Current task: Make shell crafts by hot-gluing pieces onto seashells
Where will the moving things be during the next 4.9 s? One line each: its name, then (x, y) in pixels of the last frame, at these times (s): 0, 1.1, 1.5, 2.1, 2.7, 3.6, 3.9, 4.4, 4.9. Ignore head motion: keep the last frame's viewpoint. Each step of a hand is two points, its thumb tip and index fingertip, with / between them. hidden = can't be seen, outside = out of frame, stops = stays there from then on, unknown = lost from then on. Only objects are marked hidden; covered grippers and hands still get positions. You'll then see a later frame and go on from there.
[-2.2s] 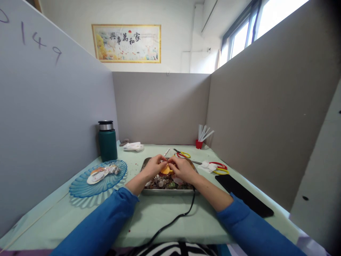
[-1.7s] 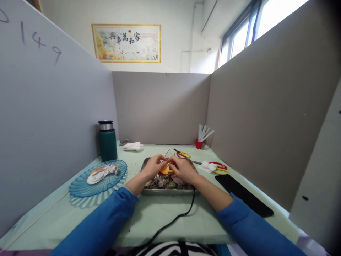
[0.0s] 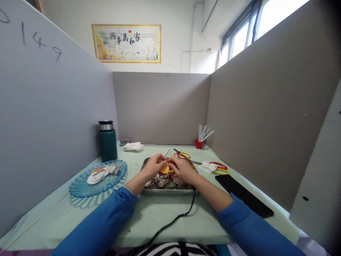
left hand: (168, 162)/(166, 161) (169, 162)/(167, 160) (170, 161)/(168, 164) stops

